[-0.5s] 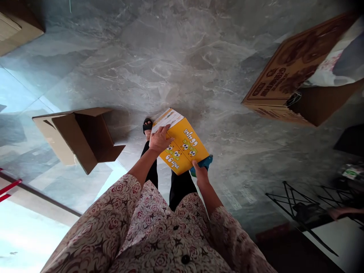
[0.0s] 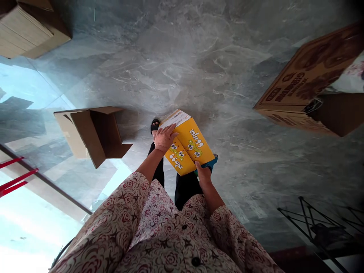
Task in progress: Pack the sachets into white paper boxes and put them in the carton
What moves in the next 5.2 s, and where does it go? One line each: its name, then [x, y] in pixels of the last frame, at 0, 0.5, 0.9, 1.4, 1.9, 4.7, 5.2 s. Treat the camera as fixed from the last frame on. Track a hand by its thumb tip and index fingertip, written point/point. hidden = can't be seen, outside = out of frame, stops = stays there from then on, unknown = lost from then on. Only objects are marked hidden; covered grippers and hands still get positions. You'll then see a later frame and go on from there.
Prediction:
yellow printed carton: [185, 143] [184, 143] [182, 141] [177, 140] [176, 138] [173, 140] [154, 130]
blue tape dispenser: [209, 163] [216, 162] [211, 124] [211, 127] [213, 127] [168, 118] [168, 143]
left hand: [176, 133]/[175, 125] [175, 130]/[174, 123] [175, 129]/[172, 122] [174, 129]/[172, 124] [176, 130]/[174, 126] [165, 139]/[162, 141] [133, 123]/[160, 132]
right hand: [196, 162]/[198, 161] [205, 163]/[208, 166] [199, 138]/[205, 136] [200, 139]/[204, 137] [202, 140]/[206, 139] [176, 125]/[172, 127] [160, 169]/[167, 167]

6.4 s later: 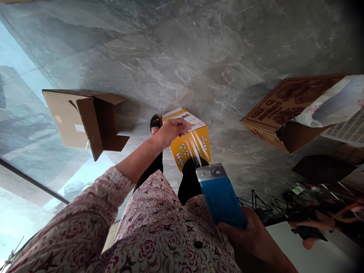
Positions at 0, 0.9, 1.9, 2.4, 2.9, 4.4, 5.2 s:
yellow printed carton: [188, 137] [185, 136] [187, 136] [188, 144] stops
blue tape dispenser: [220, 196] [202, 150] [199, 151] [198, 151] [196, 177] [195, 172] [194, 179]
left hand: [192, 127]/[188, 132] [188, 116]/[186, 117] [196, 131]/[200, 123] [194, 129]/[197, 121] [196, 128]/[193, 115] [192, 152]/[195, 140] [190, 158]/[191, 148]
right hand: [215, 216]/[222, 222] [198, 155]/[199, 163] [195, 155]/[195, 161] [195, 152]/[192, 149] [193, 185]/[195, 187] [194, 179]/[193, 180] [193, 186]/[193, 186]

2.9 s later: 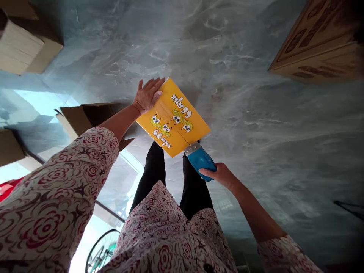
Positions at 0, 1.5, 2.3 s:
left hand: [162, 88]/[163, 80] [184, 129]/[184, 112] [185, 138]/[186, 126]
right hand: [197, 172]/[203, 175] [198, 164]/[201, 167] [203, 175]/[206, 177]

